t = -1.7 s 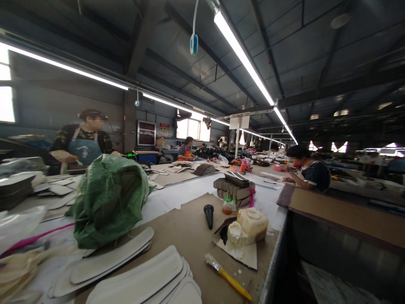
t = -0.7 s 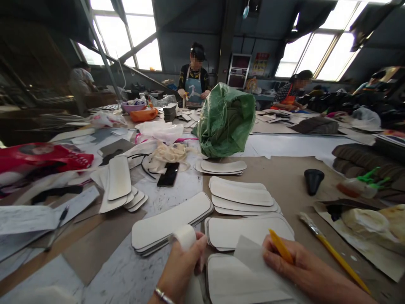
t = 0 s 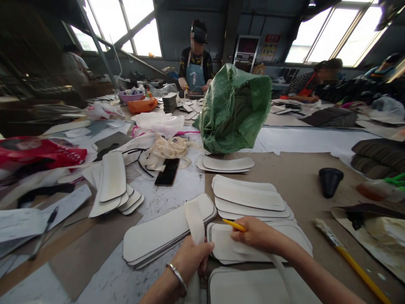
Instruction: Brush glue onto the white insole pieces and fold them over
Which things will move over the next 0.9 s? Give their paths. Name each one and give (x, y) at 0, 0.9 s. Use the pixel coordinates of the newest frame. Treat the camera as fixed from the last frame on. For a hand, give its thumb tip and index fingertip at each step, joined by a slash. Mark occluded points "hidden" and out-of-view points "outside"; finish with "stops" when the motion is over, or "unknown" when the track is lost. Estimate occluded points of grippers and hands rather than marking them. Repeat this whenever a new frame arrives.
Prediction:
yellow-handled glue brush: (237, 226) (301, 239)
thin white fabric strip: (259, 253) (250, 249)
right hand: (235, 237)/(240, 242) (291, 245)/(293, 251)

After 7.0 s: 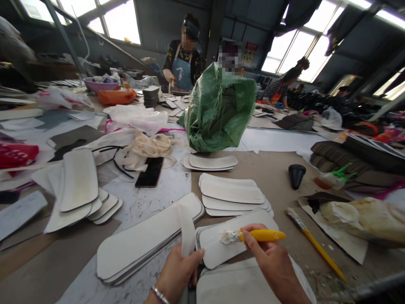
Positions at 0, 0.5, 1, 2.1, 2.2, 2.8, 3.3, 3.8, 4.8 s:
yellow-handled glue brush: (252, 236) (288, 235) (269, 239) hidden hidden (280, 241) (254, 248) (257, 238) (283, 255)
left hand: (207, 248)/(198, 274) (206, 246)/(194, 278) (206, 247)/(196, 283) (204, 247)/(197, 283) (204, 247)/(197, 282) (205, 247)/(195, 283) (206, 248)/(198, 276) (203, 249)/(198, 272) (204, 247)/(197, 272)
right hand: (245, 232)/(243, 234) (279, 231)/(274, 223) (259, 243)/(253, 233) unknown

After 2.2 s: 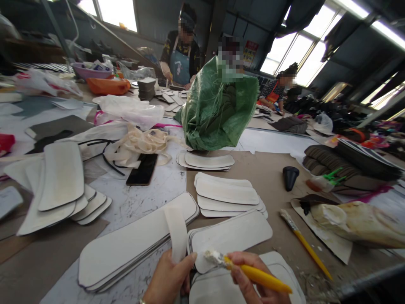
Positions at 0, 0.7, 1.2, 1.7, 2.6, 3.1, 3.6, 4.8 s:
yellow-handled glue brush: hidden (276, 245) (250, 253) (252, 242) (279, 259) (261, 261) (234, 264) (210, 227)
bunch of thin white strips: (178, 236) (178, 237) (178, 237) (178, 238) (173, 242) (152, 251) (181, 277) (167, 235)
thin white fabric strip: hidden hidden hidden hidden hidden hidden (210, 262) (239, 248)
left hand: (198, 251)/(189, 289) (199, 250)/(188, 290) (201, 252)/(191, 282) (197, 253)/(191, 277) (199, 252)/(190, 277) (174, 251)/(181, 261) outside (185, 245)/(187, 248)

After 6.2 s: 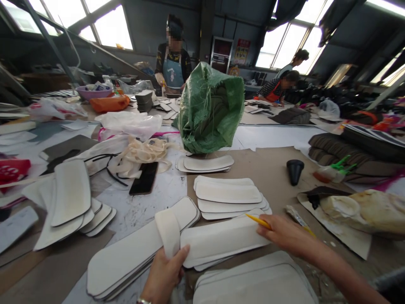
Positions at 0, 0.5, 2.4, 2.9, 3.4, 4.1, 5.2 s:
yellow-handled glue brush: (261, 222) (252, 222) (316, 276) (311, 276) (310, 248) (229, 237) outside
bunch of thin white strips: (170, 236) (171, 236) (178, 281) (181, 278) (167, 251) (181, 235) hidden
thin white fabric strip: (225, 239) (224, 241) (250, 297) (246, 298) (240, 289) stops
white insole piece: (225, 240) (224, 243) (249, 298) (245, 299) (242, 285) stops
left hand: (189, 243)/(184, 257) (192, 244)/(187, 264) (201, 302)/outside (201, 301)/outside (186, 253)/(184, 280) (197, 251)/(191, 269) unknown
right hand: (261, 228)/(261, 231) (257, 227)/(257, 230) (295, 275)/(305, 293) (298, 273)/(300, 281) (298, 232)/(277, 234) (223, 230)/(224, 235) outside

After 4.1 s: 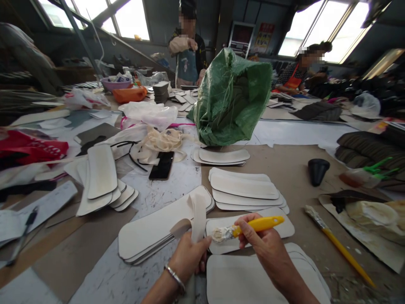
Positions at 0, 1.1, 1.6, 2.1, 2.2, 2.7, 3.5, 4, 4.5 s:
yellow-handled glue brush: (247, 227) outside outside (397, 243) (329, 236) (256, 234) (304, 231) (280, 251) (245, 242)
right hand: (241, 220)/(241, 225) outside outside/(399, 217) (389, 231)/(373, 233) (329, 231)/(315, 228) (252, 226)/(247, 227) (296, 228)/(292, 224) (272, 249)/(264, 237) (247, 241)/(241, 237)

